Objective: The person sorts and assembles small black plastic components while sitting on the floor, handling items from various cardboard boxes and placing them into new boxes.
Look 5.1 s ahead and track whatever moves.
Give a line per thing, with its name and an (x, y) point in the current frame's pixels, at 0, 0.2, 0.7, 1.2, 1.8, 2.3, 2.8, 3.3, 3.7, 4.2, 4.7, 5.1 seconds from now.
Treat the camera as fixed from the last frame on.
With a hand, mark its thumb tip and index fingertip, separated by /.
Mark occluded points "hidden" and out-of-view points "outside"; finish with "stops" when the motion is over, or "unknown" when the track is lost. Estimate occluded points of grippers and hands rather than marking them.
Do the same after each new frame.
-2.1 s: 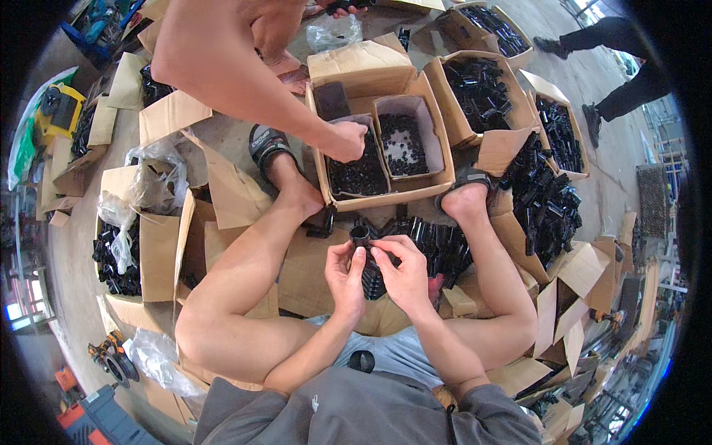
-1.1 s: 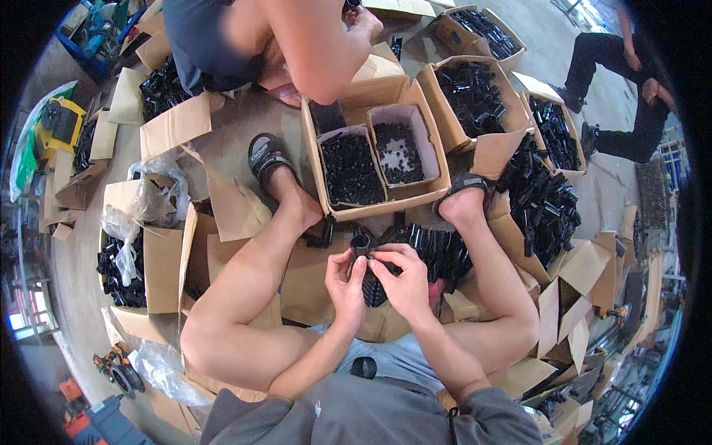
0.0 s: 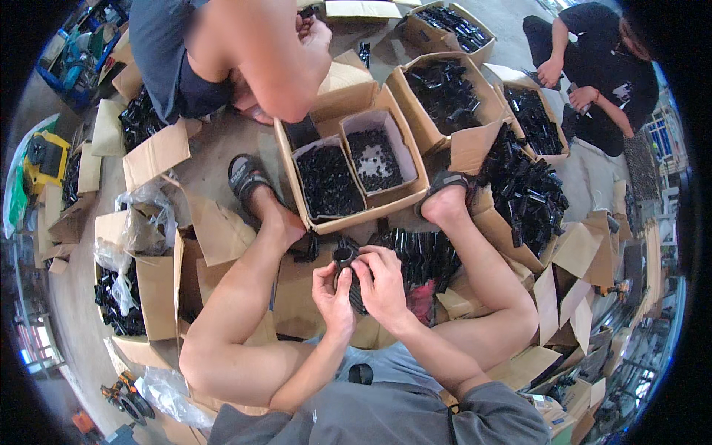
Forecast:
black T-shaped pipe joint: (344, 257) (338, 260) (340, 255) (340, 255) (349, 258) (367, 258) (378, 258) (383, 261) (367, 258) (349, 261) (348, 259) (351, 267)
small black bolt: hidden hidden hidden hidden hidden hidden hidden hidden hidden hidden (332, 187) (354, 278)
left hand: (348, 271)/(338, 269) (338, 270)/(329, 267) (340, 269)/(331, 267) (340, 268)/(331, 266) (344, 269)/(336, 266) (363, 272)/(355, 256) (379, 286)/(379, 271) (384, 287)/(385, 273) (369, 281)/(362, 266) (357, 291)/(345, 261) (358, 286)/(341, 254) (357, 290)/(343, 255)
right hand: (358, 267)/(362, 260) (349, 272)/(353, 262) (354, 268)/(358, 260) (354, 268)/(357, 259) (357, 270)/(362, 259) (378, 260)/(376, 252) (397, 265)/(406, 243) (403, 268)/(420, 244) (403, 243)/(413, 224) (334, 192)/(332, 189) (338, 194)/(335, 186) (365, 281)/(360, 277)

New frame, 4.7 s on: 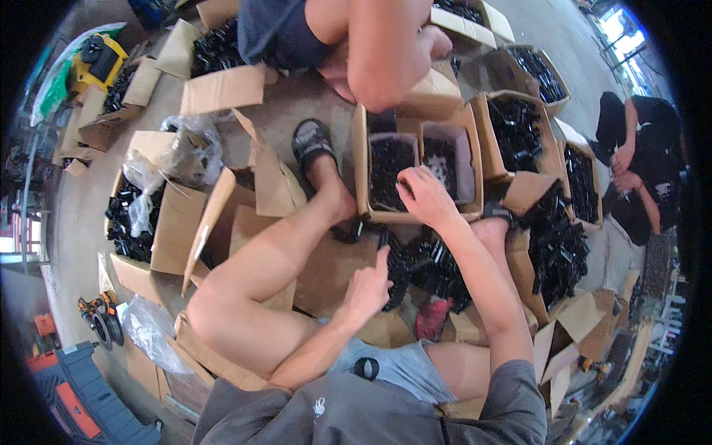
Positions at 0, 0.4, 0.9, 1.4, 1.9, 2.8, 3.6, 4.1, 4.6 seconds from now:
black T-shaped pipe joint: (387, 254) (389, 262) (396, 271) (398, 275) (403, 252) (386, 231) (394, 240) stops
small black bolt: (399, 181) (391, 273) (396, 273) hidden hidden hidden hidden hidden hidden
small black nut: hidden hidden hidden hidden hidden (436, 219) (401, 255) (401, 254) hidden
left hand: (387, 282)/(383, 247) (385, 286)/(384, 248) (387, 289)/(389, 264) (391, 286)/(392, 269) (395, 268)/(388, 263) (384, 256)/(381, 250) (395, 265)/(381, 255) stops
right hand: (403, 189)/(402, 181) (400, 280)/(398, 274) (404, 286)/(403, 282) (403, 287)/(404, 282) (444, 187)/(442, 187) (438, 218)/(437, 212) (405, 258)/(411, 251) stops

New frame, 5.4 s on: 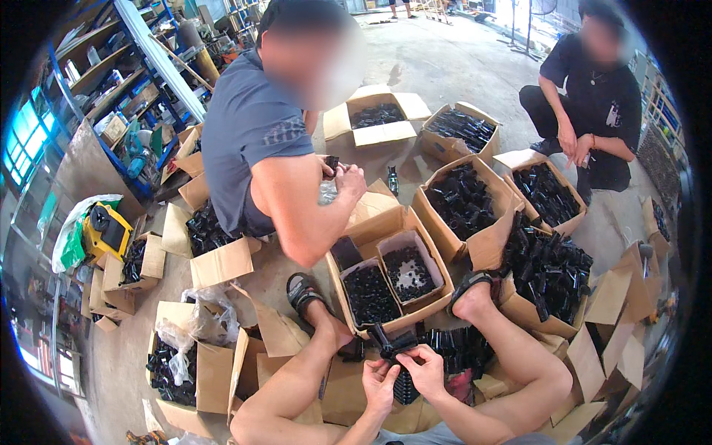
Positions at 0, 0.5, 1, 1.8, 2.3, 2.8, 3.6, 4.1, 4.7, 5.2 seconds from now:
left hand: (397, 366)/(382, 364) (398, 367)/(384, 364) (397, 368)/(383, 364) (398, 367)/(384, 364) (395, 368)/(381, 364) (399, 371)/(388, 366) (395, 362)/(394, 358) (395, 382)/(382, 373) (376, 359)/(375, 341) (375, 349)/(377, 339)
right hand: (401, 357)/(403, 354) (402, 359)/(403, 354) (401, 359)/(403, 359) (403, 359)/(404, 356) (400, 359)/(403, 353) (414, 354)/(417, 346) (528, 196)/(526, 192) (481, 338)/(471, 341) (419, 370)/(420, 367) (409, 384)/(410, 381)

